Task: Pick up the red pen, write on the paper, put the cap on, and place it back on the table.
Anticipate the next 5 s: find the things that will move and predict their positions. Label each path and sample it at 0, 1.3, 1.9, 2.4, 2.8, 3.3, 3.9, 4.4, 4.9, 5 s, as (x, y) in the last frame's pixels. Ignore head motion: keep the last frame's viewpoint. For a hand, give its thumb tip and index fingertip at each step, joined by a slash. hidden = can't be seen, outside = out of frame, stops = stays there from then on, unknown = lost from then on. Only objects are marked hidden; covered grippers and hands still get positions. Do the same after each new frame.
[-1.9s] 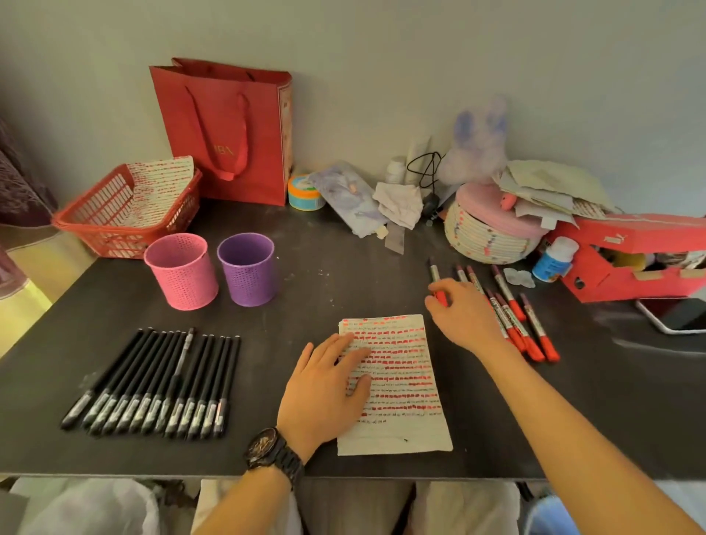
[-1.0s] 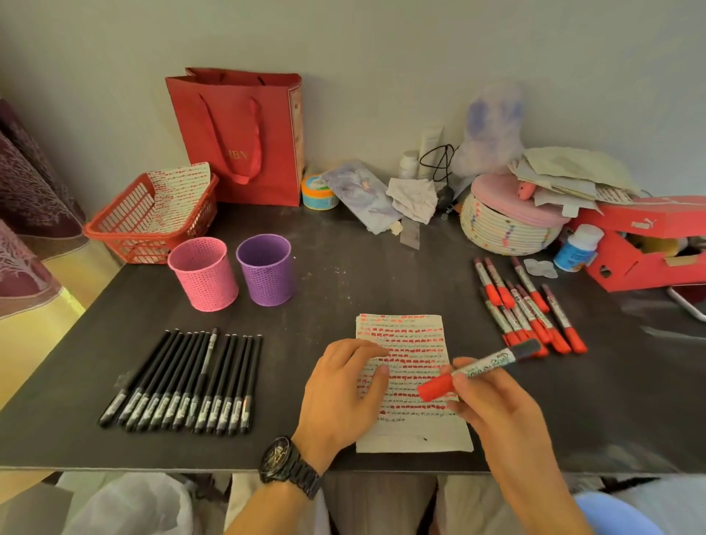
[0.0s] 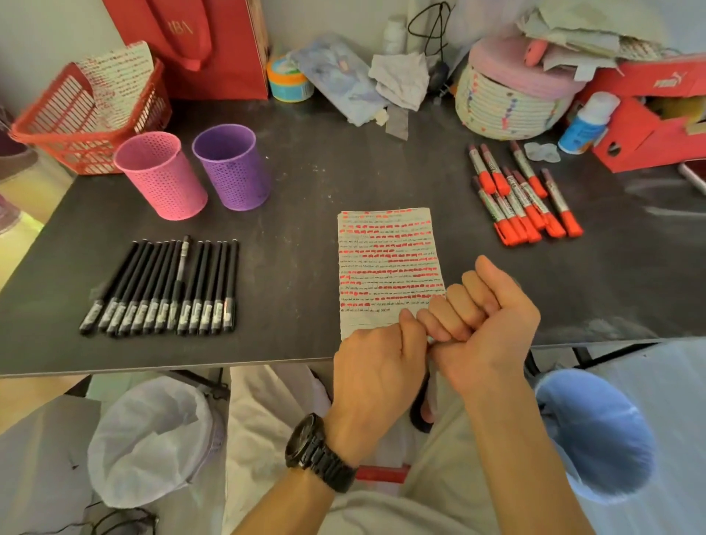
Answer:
red-capped marker with black end: (441, 334) (444, 287) (441, 288) (442, 290) (458, 280) (448, 273) (435, 278) (404, 290) stops
left hand: (411, 315)/(399, 361) (402, 316)/(370, 270) (400, 316)/(370, 270) (401, 316)/(370, 271) (396, 311)/(371, 273) (338, 275)/(356, 290) (377, 292)/(372, 270) (374, 300)/(372, 273) (370, 295)/(371, 277) (370, 295)/(371, 278)
right hand: (470, 263)/(490, 316) (410, 276)/(417, 288) (407, 278)/(415, 293) (410, 280)/(420, 296) (425, 257)/(434, 279) (448, 263)/(427, 263) (439, 270)/(427, 268) (407, 292)/(399, 276) (408, 299)/(413, 282) (407, 299)/(412, 284)

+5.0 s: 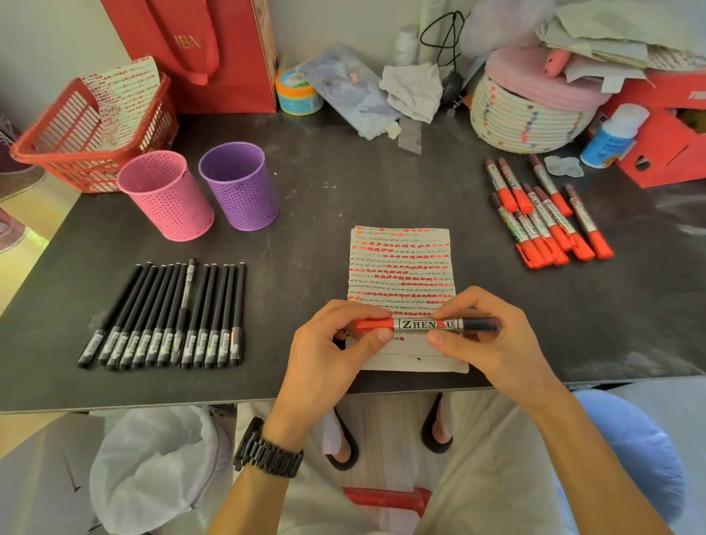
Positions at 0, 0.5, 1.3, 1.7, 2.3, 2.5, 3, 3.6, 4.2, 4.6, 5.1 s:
red-capped marker with black end: (424, 324) (405, 356) (400, 445) (522, 350) (531, 291) (532, 290) (546, 321) (541, 316) stops
red-capped marker with maroon end: (501, 185) (501, 185) (501, 185) (501, 185) (501, 185) (501, 185) (501, 185) (501, 185) (501, 185) (498, 182) (528, 175)
left hand: (389, 329)/(389, 309) (323, 275)/(358, 282) (357, 311)/(332, 364) (357, 278)/(369, 276) (364, 305)/(361, 275) (363, 306)/(360, 275) (365, 303)/(361, 273) (364, 303)/(361, 274) (365, 298)/(362, 270) stops
right hand: (430, 335)/(435, 318) (404, 367)/(414, 356) (407, 454)/(403, 465) (512, 361)/(522, 349) (544, 273)/(537, 243) (538, 267)/(545, 234) (516, 289)/(518, 266) (522, 286)/(531, 277) (511, 193)/(527, 188) (495, 198)/(516, 188) (541, 195)/(528, 196)

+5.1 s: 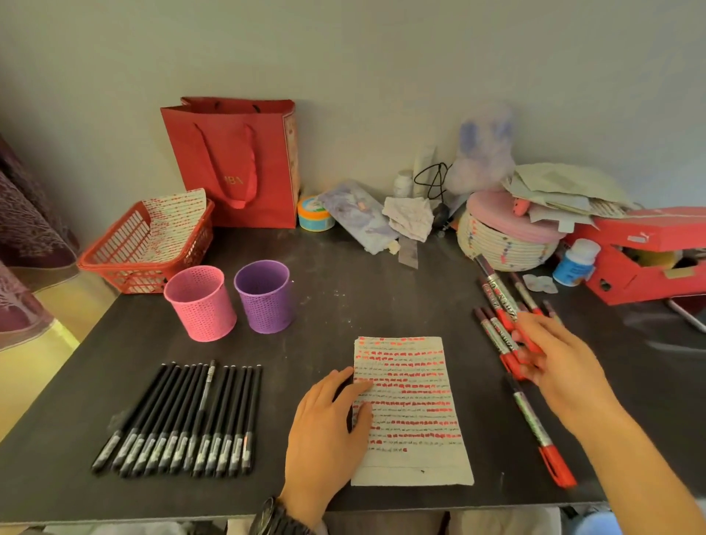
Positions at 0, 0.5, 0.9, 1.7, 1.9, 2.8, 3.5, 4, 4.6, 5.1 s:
red-capped marker with maroon end: (506, 301) (520, 468) outside outside (587, 531) (469, 422) (466, 429) (466, 430) (467, 428) (485, 422)
left hand: (369, 402)/(369, 376) (362, 410)/(372, 390) (442, 533)/outside outside outside (419, 461)/(373, 415) (421, 464)/(376, 421) (421, 463)/(375, 422) (421, 463)/(375, 418) (421, 458)/(376, 415)
right hand: (519, 319)/(509, 319) (492, 491)/(473, 472) outside/(445, 527) (504, 513)/outside (591, 449)/(625, 524) (435, 403)/(452, 429) (435, 413)/(445, 435) (436, 415)/(444, 435) (439, 414)/(447, 434) (455, 393)/(470, 425)

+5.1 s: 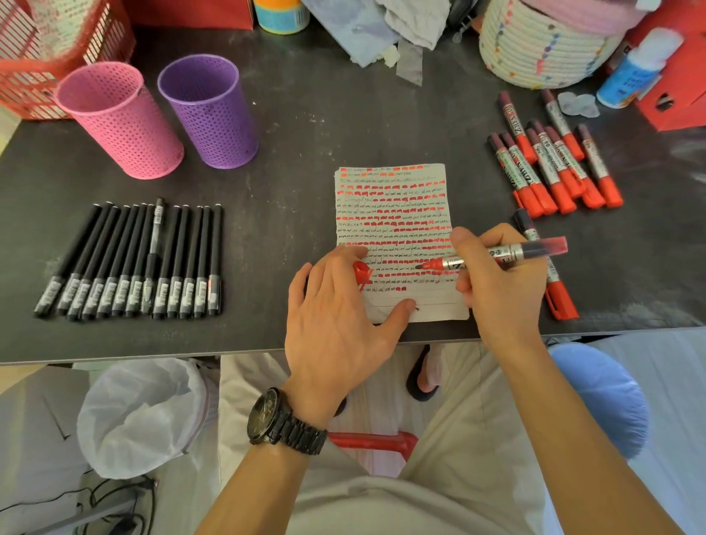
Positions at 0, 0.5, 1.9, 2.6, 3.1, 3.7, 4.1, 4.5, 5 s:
red-capped marker with maroon end: (493, 256) (517, 300) (427, 427) (397, 429) (375, 453) (403, 452) (444, 394) (464, 390) (541, 306)
left hand: (412, 296)/(362, 255) (316, 294)/(333, 301) (394, 424)/(400, 406) (378, 415)/(377, 374) (327, 327)/(311, 384) (355, 311)/(330, 364) (351, 343)/(371, 351) (402, 366)/(410, 364) (466, 332)/(478, 341)
right hand: (460, 226)/(474, 260) (512, 283)/(478, 282) (430, 413)/(423, 424) (403, 433)/(389, 428) (378, 448)/(355, 454) (411, 452)/(376, 442) (438, 403)/(434, 385) (464, 387)/(456, 353) (512, 322)/(523, 296)

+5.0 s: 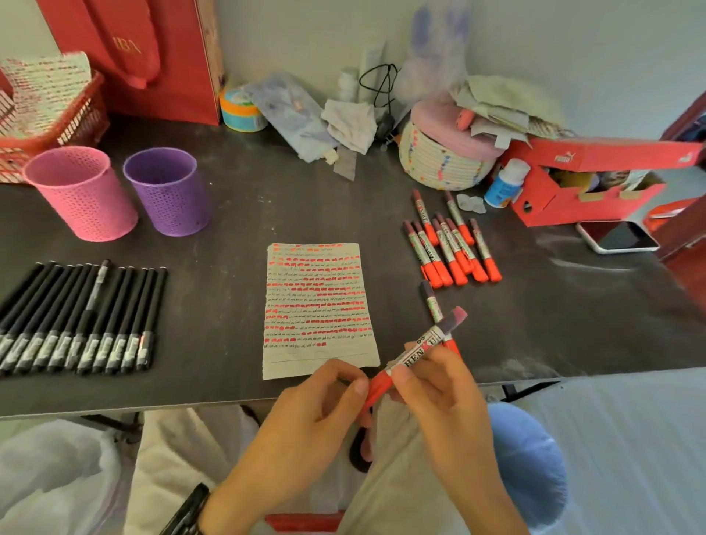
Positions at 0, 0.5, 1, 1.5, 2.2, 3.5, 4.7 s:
red-capped marker with black end: (436, 311) (436, 311) (436, 311) (446, 333) (455, 340) stops
red-capped marker with maroon end: (413, 355) (457, 322) (443, 320) (462, 333) (472, 340) stops
red-capped marker with maroon end: (432, 254) (432, 254) (432, 254) (432, 254) (432, 254) (390, 385) (489, 431)
left hand: (364, 379)/(371, 387) (259, 318)/(267, 299) (263, 324)/(268, 308) (263, 325)/(268, 308) (268, 325)/(270, 308) (267, 365)/(279, 358) (268, 452)/(253, 511)
right hand: (397, 370)/(405, 349) (454, 326)/(454, 308) (427, 323)/(445, 315) (447, 340)/(460, 331) (446, 293)/(456, 288) (359, 405)/(353, 384) (488, 386)/(508, 441)

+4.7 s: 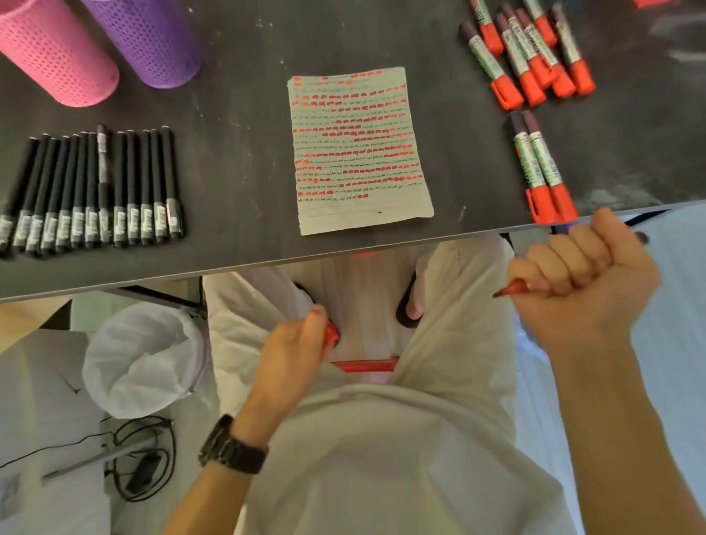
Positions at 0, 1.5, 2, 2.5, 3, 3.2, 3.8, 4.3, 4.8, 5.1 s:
red-capped marker with maroon end: (568, 268) (431, 156) (429, 159) (429, 159) (457, 144) (487, 166) (450, 316) (435, 302) (409, 311) (400, 316)
left hand: (323, 307)/(319, 353) (387, 234)/(383, 207) (386, 234)/(383, 208) (388, 234)/(384, 208) (389, 239)/(384, 211) (386, 244)/(382, 213) (377, 329)/(362, 330) (365, 317)/(362, 309) (388, 328)/(382, 316) (382, 330)/(376, 319)
right hand: (576, 216)/(597, 273) (394, 146)/(401, 164) (391, 151)/(398, 170) (394, 152)/(398, 169) (417, 118)/(431, 149) (450, 122)/(454, 164) (434, 299)/(425, 318) (429, 271)/(411, 306) (399, 282)/(399, 322) (408, 286)/(400, 317)

